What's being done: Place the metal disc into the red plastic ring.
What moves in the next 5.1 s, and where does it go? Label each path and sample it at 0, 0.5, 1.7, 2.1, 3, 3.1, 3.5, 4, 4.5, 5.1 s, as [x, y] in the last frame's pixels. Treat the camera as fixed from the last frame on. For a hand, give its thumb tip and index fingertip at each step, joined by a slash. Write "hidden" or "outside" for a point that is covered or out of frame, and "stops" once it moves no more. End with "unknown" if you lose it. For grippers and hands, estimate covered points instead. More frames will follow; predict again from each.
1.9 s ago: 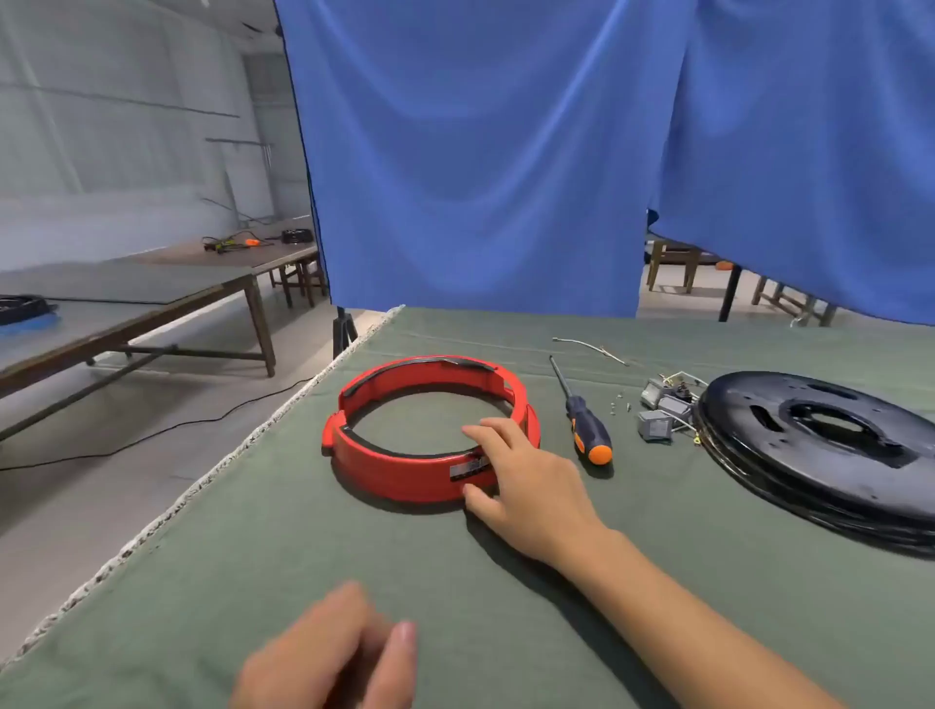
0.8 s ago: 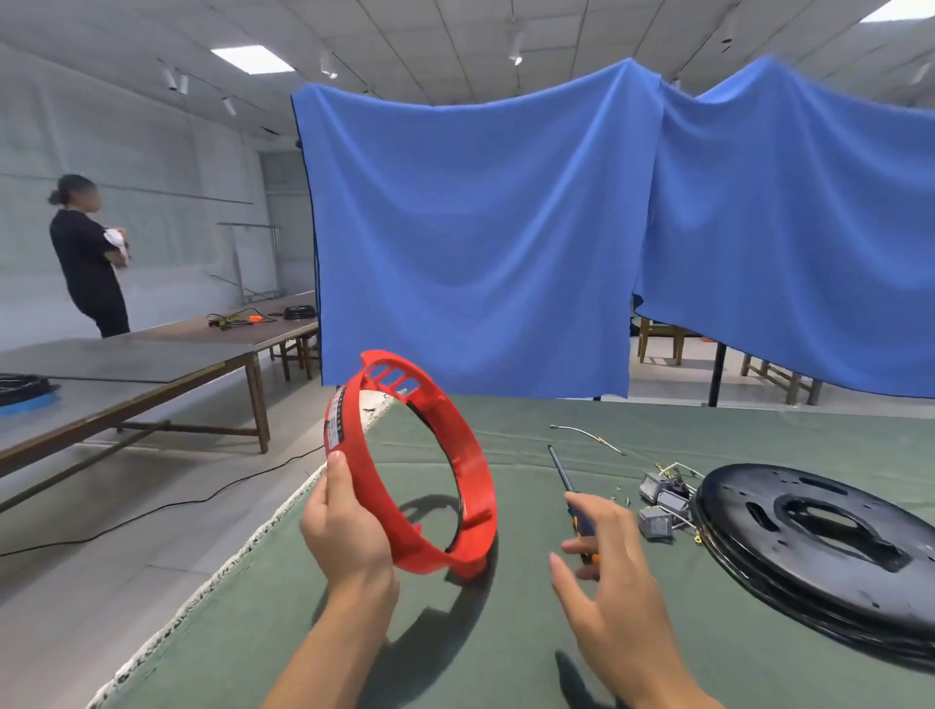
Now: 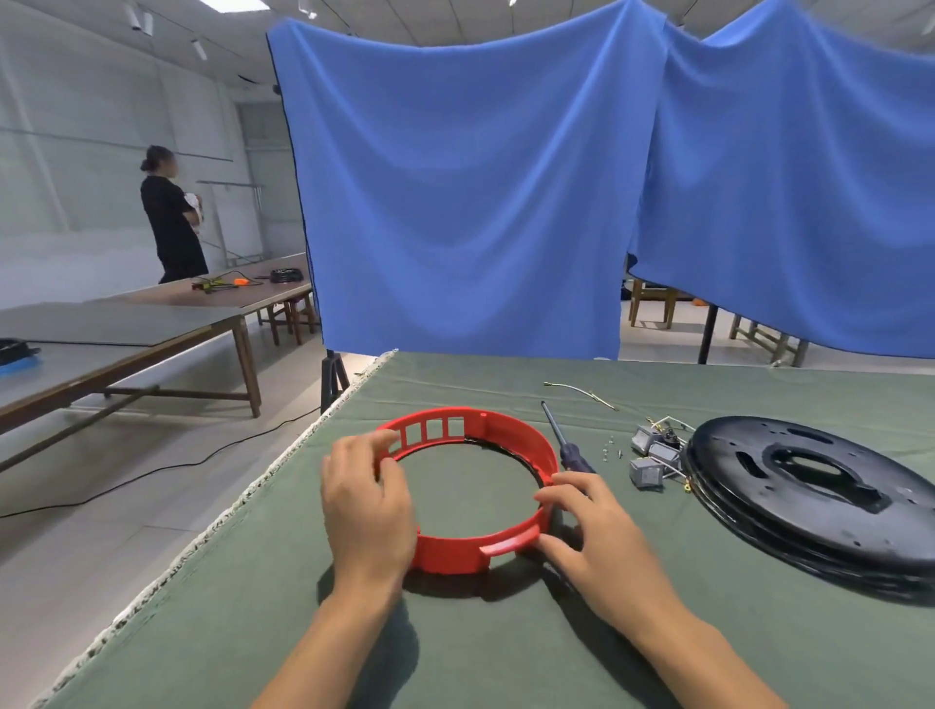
red plastic ring: [465, 490] [467, 484] [493, 481] [493, 481] [493, 481] [493, 481] [479, 482] [467, 466] stops
metal disc with holes: [818, 490] [831, 494] [741, 362] [714, 398] [546, 412] [530, 403] [494, 410] [484, 427] [461, 417] [437, 378]
left hand: [383, 459]/[401, 437] [563, 503]/[541, 507] [599, 470]/[617, 489] [567, 463]/[547, 452] [394, 394]/[428, 422] [362, 413]/[383, 422] [387, 442]/[398, 460] [352, 413]/[396, 439] [370, 424]/[364, 396] [342, 429]/[351, 407]
right hand: [533, 533]/[527, 496] [711, 516]/[757, 463] [702, 412]/[728, 366] [870, 404]/[787, 384] [655, 445]/[647, 448] [641, 432]/[626, 437] [586, 402]/[566, 403] [586, 422]/[566, 428] [557, 409]/[552, 404] [528, 375]/[529, 389]

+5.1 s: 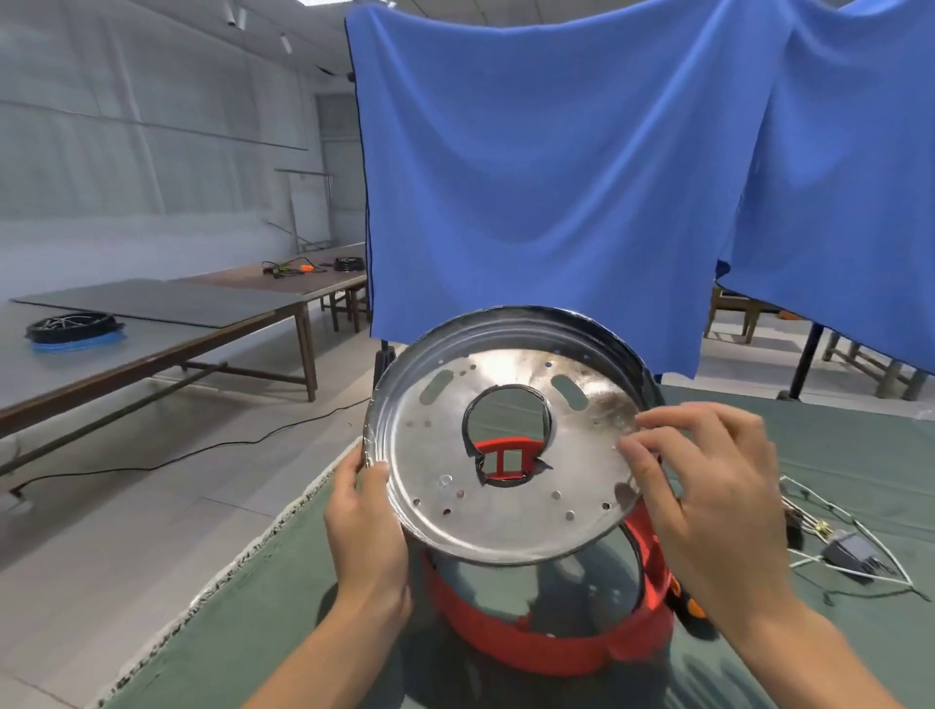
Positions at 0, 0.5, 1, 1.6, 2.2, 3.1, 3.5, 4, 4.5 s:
metal disc with holes: [511, 434] [563, 434] [575, 427] [495, 430] [480, 435] [611, 390] [627, 385] [602, 414] [590, 436]
left hand: [387, 469]/[399, 442] [474, 479]/[479, 442] [458, 486]/[502, 456] [384, 428]/[424, 412] [352, 411]/[398, 420] [381, 483]/[390, 487] [423, 510]/[416, 520] [428, 511]/[430, 491] [435, 503]/[458, 478]
right hand: [629, 436]/[624, 447] [574, 493]/[572, 456] [495, 579]/[505, 524] [563, 559]/[532, 557] [563, 571]/[537, 563] [608, 461]/[591, 443] [627, 451]/[611, 431] [569, 514]/[554, 508] [548, 544]/[535, 548]

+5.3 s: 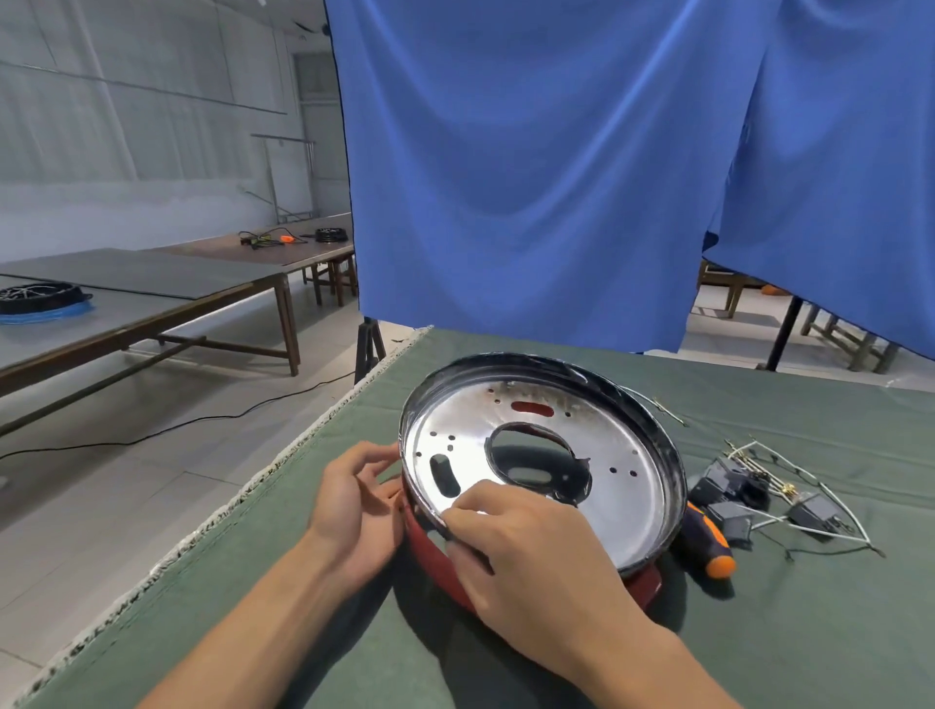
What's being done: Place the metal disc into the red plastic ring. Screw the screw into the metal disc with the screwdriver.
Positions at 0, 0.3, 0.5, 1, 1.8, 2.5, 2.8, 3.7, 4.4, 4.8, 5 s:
red plastic ring: [526, 534] [533, 664] stops
metal disc with holes: [538, 465] [528, 476] [530, 467] [534, 484] [533, 543] [531, 563] [543, 537] [523, 508] [527, 555] [518, 549] [511, 549]
black and orange screwdriver: [695, 529] [695, 529] [695, 529] [695, 529] [695, 529] [695, 529] [695, 529] [695, 529] [695, 529] [703, 499] [719, 474]
left hand: [401, 452]/[429, 442] [413, 429]/[449, 444] [420, 461]/[438, 474] [410, 456]/[446, 464] [407, 451]/[423, 470] [393, 465]/[387, 479] [419, 439]/[435, 465] [392, 446]/[395, 431] [395, 497]/[417, 476] [373, 516]/[376, 522] [370, 514]/[375, 520]
right hand: [444, 538]/[451, 555] [414, 534]/[426, 545] [418, 519]/[429, 523] [514, 474]/[506, 428] [613, 431]/[614, 393] [625, 451]/[616, 462] [649, 442]/[659, 479] [658, 416]/[677, 453] [690, 491]/[690, 492] [675, 491]/[701, 533] [691, 461]/[690, 504]

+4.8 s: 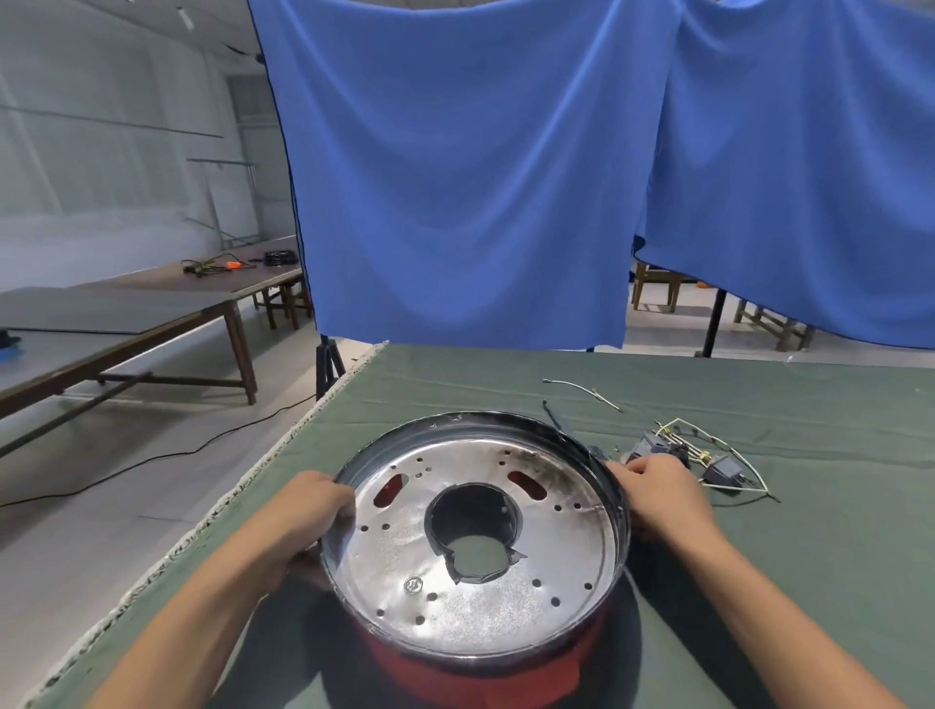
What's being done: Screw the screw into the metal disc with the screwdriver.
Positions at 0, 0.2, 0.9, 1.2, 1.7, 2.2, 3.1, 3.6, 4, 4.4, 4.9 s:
metal disc with holes: [473, 534] [467, 535] [381, 527] [389, 529] [473, 468] [481, 466] [478, 497] stops
black and orange screwdriver: [593, 458] [591, 431] [514, 410] [600, 389] [630, 425] [607, 427] [628, 392] [523, 379] [514, 389] [500, 427] [508, 429]
left hand: [338, 520]/[341, 524] [334, 519]/[340, 524] [269, 506]/[282, 485] [278, 501]/[295, 479] [365, 479]/[380, 452] [376, 475]/[378, 440] [375, 454]/[372, 468] [500, 420]/[540, 421] [431, 388]/[445, 388] [358, 382]/[377, 374] [349, 375]/[370, 372]
right hand: [606, 467]/[628, 500] [615, 439]/[615, 475] [521, 417]/[524, 464] [577, 429]/[582, 430] [614, 453]/[626, 463] [626, 435]/[627, 444] [602, 424]/[611, 430] [504, 419]/[505, 423] [488, 404]/[528, 421] [487, 439]/[559, 458] [483, 431]/[564, 457]

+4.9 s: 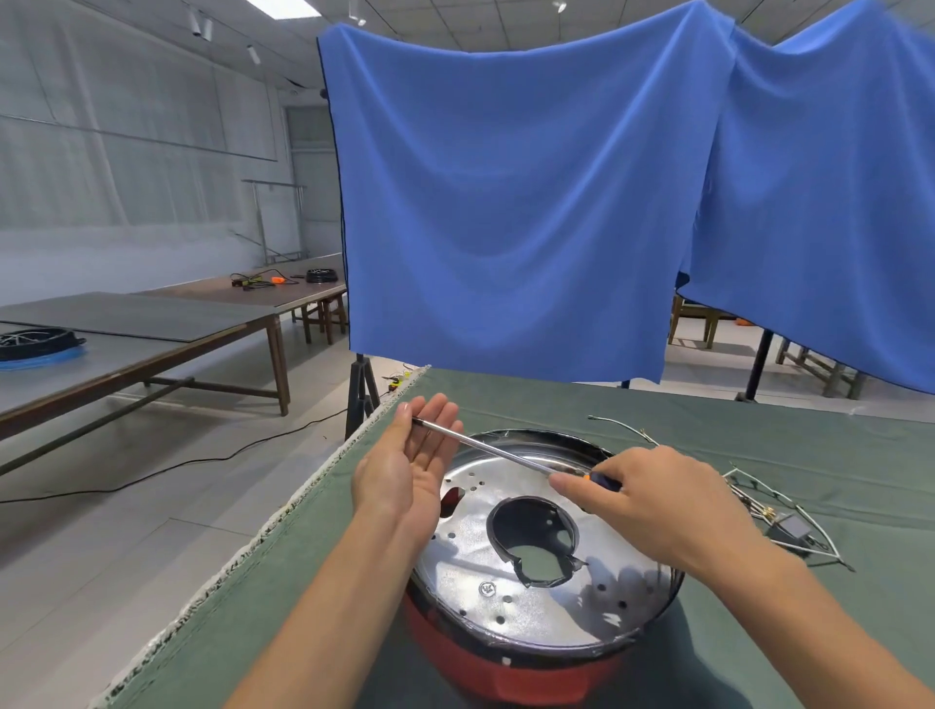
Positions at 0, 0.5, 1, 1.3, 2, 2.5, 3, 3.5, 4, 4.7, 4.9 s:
metal disc with holes: [538, 542] [538, 542] [538, 542] [538, 542] [536, 544] [558, 548] [535, 562] [540, 557] [561, 583] [585, 581] [594, 586]
black and orange screwdriver: [592, 478] [550, 458] [617, 399] [613, 419] [612, 405] [645, 405] [617, 402] [615, 408] [638, 412] [672, 396] [675, 406]
small screw: [412, 420] [381, 435] [414, 423] [427, 424] [442, 408] [477, 396] [452, 412] [453, 417] [466, 408] [474, 408] [481, 420]
left hand: [413, 404]/[435, 403] [381, 420]/[399, 423] [419, 404]/[444, 411] [443, 403]/[478, 428] [418, 475]/[410, 482] [445, 450]/[439, 469] [431, 471]/[416, 471] [443, 465]/[443, 479] [467, 476]/[471, 494] [465, 469]/[457, 489] [465, 479]/[449, 493]
right hand: [550, 473]/[630, 505] [612, 460]/[568, 414] [559, 376]/[555, 384] [581, 387]/[568, 412] [593, 377]/[577, 394] [629, 373]/[611, 389] [601, 376]/[583, 393] [598, 382]/[579, 399] [623, 383]/[603, 400] [652, 366]/[631, 387] [651, 376]/[633, 396]

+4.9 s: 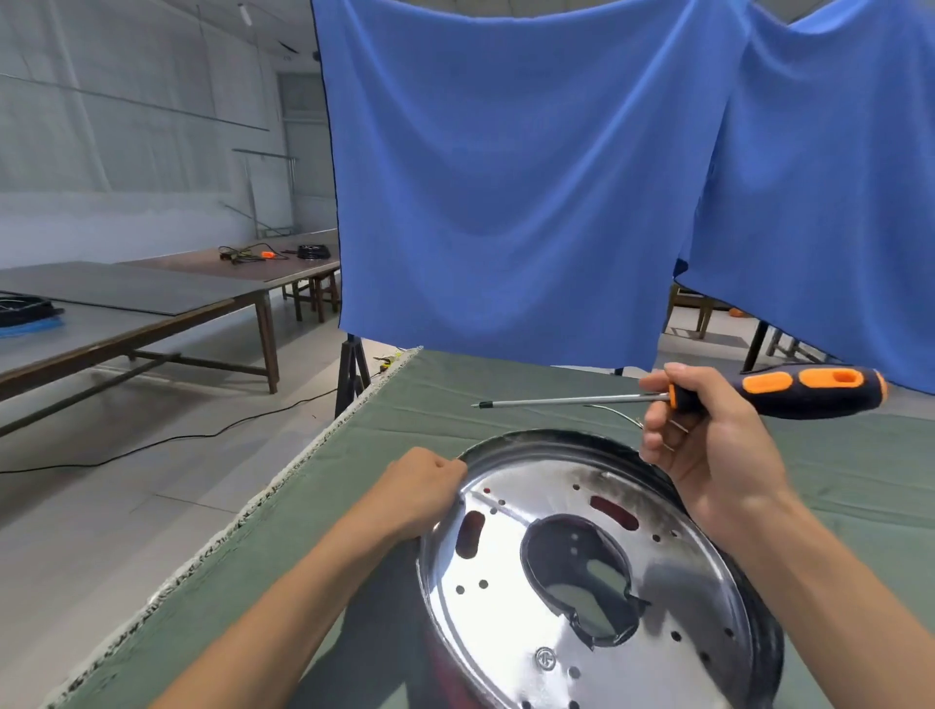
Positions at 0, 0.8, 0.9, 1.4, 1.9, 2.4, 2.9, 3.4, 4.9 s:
metal disc with holes: [587, 580] [610, 602] [612, 608] [623, 645] [625, 626] [635, 661] [625, 624] stops
black and orange screwdriver: [682, 396] [665, 417] [663, 418] [676, 398] [650, 384] [667, 397] [648, 390] [662, 392] [616, 401]
small screw: [475, 405] [469, 435] [462, 443] [480, 484] [477, 515] [480, 536] [480, 528] [485, 532] [474, 559]
left hand: [455, 466]/[438, 481] [458, 537]/[476, 581] [471, 527]/[476, 584] [479, 498]/[459, 538] [475, 505]/[472, 546] [465, 521]/[490, 550] [476, 499]/[480, 542] [464, 511]/[483, 542] [467, 503]/[468, 553]
right hand: [658, 363]/[638, 385] [642, 385]/[627, 408] [639, 385]/[625, 409] [651, 364]/[677, 396] [639, 339]/[651, 378] [663, 341]/[669, 387] [647, 339]/[656, 382] [658, 345]/[664, 383] [605, 359]/[625, 411]

